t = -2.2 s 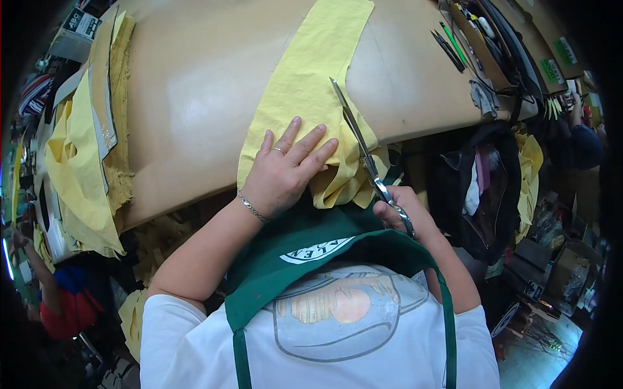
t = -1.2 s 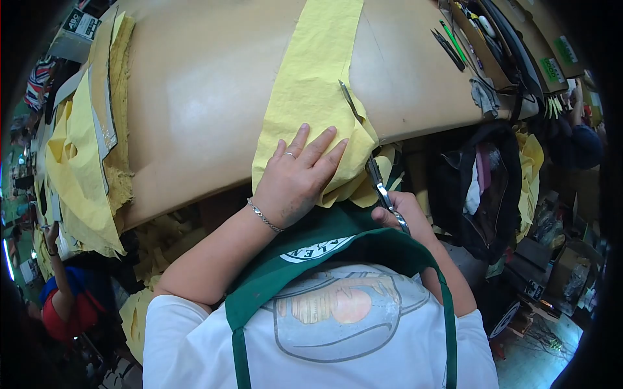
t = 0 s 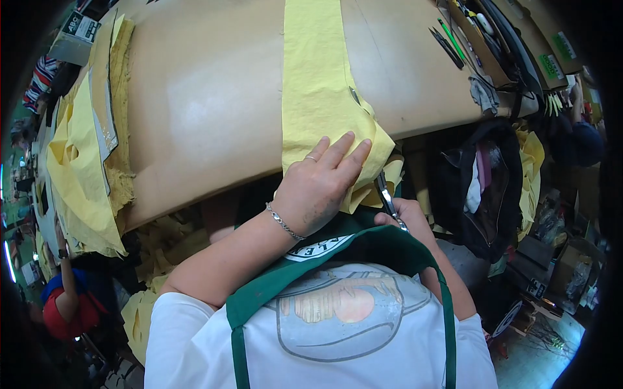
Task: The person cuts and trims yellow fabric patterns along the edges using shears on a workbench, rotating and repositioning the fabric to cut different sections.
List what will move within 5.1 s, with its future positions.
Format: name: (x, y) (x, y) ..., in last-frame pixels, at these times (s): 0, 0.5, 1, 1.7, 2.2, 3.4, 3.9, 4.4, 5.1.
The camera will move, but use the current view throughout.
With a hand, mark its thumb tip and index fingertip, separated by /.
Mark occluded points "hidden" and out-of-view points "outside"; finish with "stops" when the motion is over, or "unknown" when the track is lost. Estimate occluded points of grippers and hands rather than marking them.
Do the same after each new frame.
large metal shears: (381, 181) (383, 165) (381, 165) (383, 166) (384, 169) (376, 141) (375, 140) (388, 158) (381, 157)
yellow fabric pattern piece: (324, 117) (329, 130) (328, 130) (334, 130) (336, 131) (337, 143) (336, 145) stops
left hand: (342, 175)/(365, 144) (354, 197)/(371, 168) (357, 196)/(372, 167) (367, 193)/(382, 165) (370, 194)/(387, 168) (366, 224)/(392, 197) (369, 227)/(394, 201) (362, 233)/(384, 207) (364, 240)/(375, 218)
right hand: (371, 218)/(389, 227) (391, 209)/(387, 215) (385, 210)/(387, 214) (380, 213)/(381, 214) (377, 214)/(379, 215) (376, 206)/(371, 189) (381, 198)/(370, 195) (389, 192)/(378, 204) (373, 184)/(377, 195)

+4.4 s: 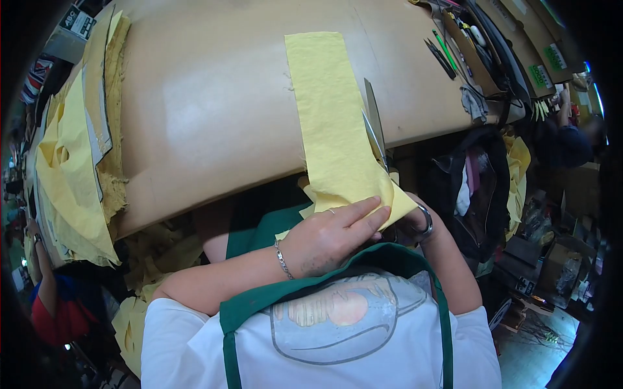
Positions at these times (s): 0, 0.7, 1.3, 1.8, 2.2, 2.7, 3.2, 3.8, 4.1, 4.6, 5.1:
large metal shears: (386, 165) (378, 164) (380, 166) (380, 170) (381, 172) (382, 174) (380, 152) (382, 158) (382, 149) (380, 143) (383, 140)
yellow fabric pattern piece: (339, 156) (338, 156) (341, 158) (343, 160) (344, 162) (346, 163) (346, 166) (346, 167) stops
left hand: (366, 237)/(387, 213) (369, 244)/(380, 222) (371, 254)/(381, 231) (373, 259)/(383, 237) (374, 261)/(385, 239) (369, 258)/(385, 241) (364, 268)/(386, 247) (363, 269)/(386, 248) (363, 270)/(387, 250) (362, 268)/(384, 252) (360, 269)/(381, 254)
right hand: (387, 198)/(375, 209) (371, 190)/(373, 200) (375, 188)/(370, 203) (375, 190)/(371, 207) (375, 193)/(372, 210) (377, 194)/(373, 212) (381, 173)/(374, 200) (374, 182)/(371, 198) (383, 171)/(376, 196) (373, 163)/(374, 191) (387, 153)/(359, 174)

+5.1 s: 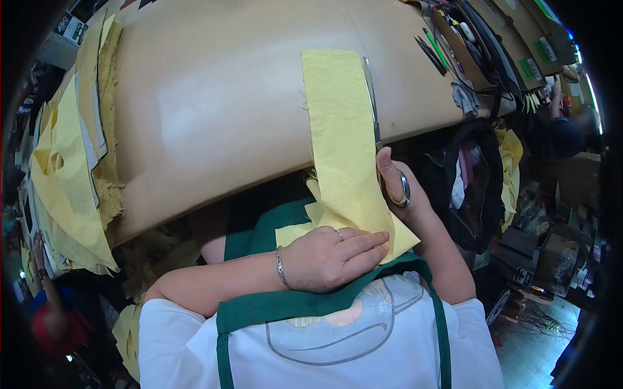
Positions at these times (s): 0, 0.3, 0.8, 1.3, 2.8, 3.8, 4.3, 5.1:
large metal shears: (378, 136) (377, 130) (378, 140) (345, 167) (373, 174) (372, 163) (373, 168) (374, 151)
yellow fabric pattern piece: (346, 167) (345, 170) (218, 151) (185, 152) (220, 143) stops
left hand: (361, 264)/(381, 248) (360, 266)/(379, 251) (160, 155)/(168, 150) (272, 179)/(281, 129) (313, 135)/(320, 111) (313, 136)/(322, 114) unknown
right hand: (383, 149)/(354, 171) (377, 142)/(360, 167) (385, 160)/(374, 189) (345, 204)/(362, 217) (375, 213)/(378, 223) (379, 198)/(380, 215) (371, 200)/(380, 218) (364, 182)/(377, 198)

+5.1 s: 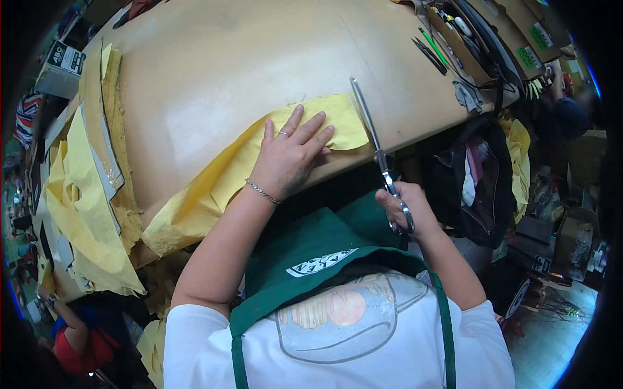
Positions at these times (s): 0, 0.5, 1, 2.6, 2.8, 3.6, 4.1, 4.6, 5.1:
large metal shears: (383, 162) (390, 50) (380, 45) (359, 43) (362, 45) (371, 37) stops
yellow fabric pattern piece: (232, 171) (193, 150) (220, 128) (135, 110) (66, 121) hidden hidden hidden hidden
yellow fabric pattern piece: hidden hidden hidden hidden hidden (185, 373) (185, 373) (186, 372) outside
left hand: (324, 154)/(330, 129) (218, 67)/(221, 67) outside (52, 78)/(54, 72) unknown
right hand: (374, 194)/(389, 207) (382, 81)/(409, 82) (380, 76)/(402, 72) (365, 74)/(380, 69) (366, 73)/(382, 73) (370, 67)/(391, 62) stops

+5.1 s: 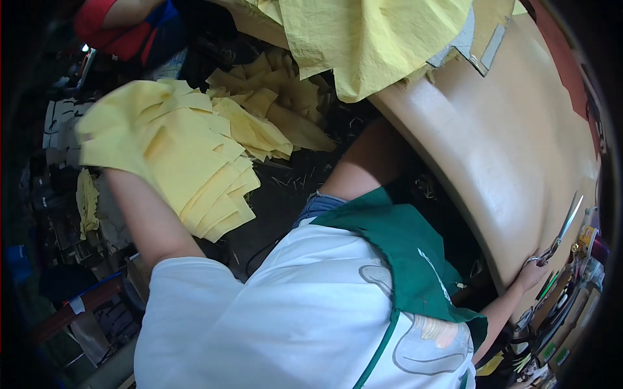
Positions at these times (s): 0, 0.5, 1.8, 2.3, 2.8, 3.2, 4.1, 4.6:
large metal shears: (556, 242) (551, 260) (548, 228) (550, 234) (554, 230) (553, 233) (470, 309) (476, 277)
yellow fabric pattern piece: (122, 126) hidden (562, 184) (544, 173) (545, 176) (549, 183) (552, 249) (548, 242)
right hand: (540, 250)/(541, 260) (536, 264)/(536, 272) (535, 254)/(546, 250) (539, 249)/(546, 254) (542, 250)/(547, 252) (547, 259)/(549, 259) (459, 342)/(443, 332) (465, 303)/(449, 303)

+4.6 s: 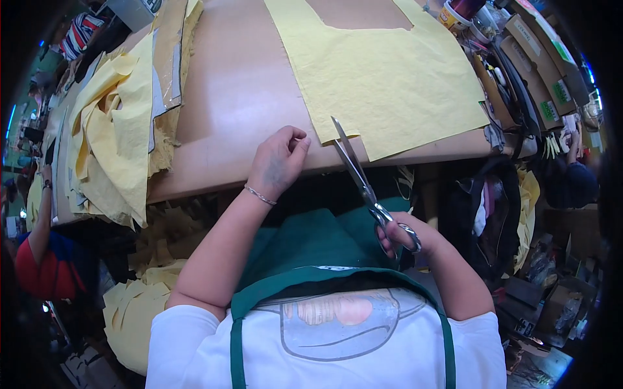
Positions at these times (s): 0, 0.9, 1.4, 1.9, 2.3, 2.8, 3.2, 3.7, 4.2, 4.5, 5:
large metal shears: (369, 196) (344, 181) (345, 185) (334, 154) (331, 145) (332, 147) (330, 140) (320, 122) (321, 126) (312, 106) (309, 99)
yellow fabric pattern piece: (385, 83) (380, 83) (377, 84) (375, 76) (369, 74) (369, 75) (368, 74) stops
left hand: (308, 141)/(305, 139) (324, 138)/(322, 147) (324, 139)/(322, 149) (323, 143)/(319, 151) (322, 143)/(319, 152) (322, 145)/(320, 155) stops
right hand: (382, 226)/(383, 238) (345, 216)/(353, 228) (341, 215)/(357, 234) (335, 178)/(348, 205) (331, 170)/(348, 195) (329, 173)/(350, 200) (330, 159)/(351, 191) (321, 134)/(341, 175) (316, 141)/(334, 174) (316, 110)/(336, 157) (310, 105)/(332, 149)

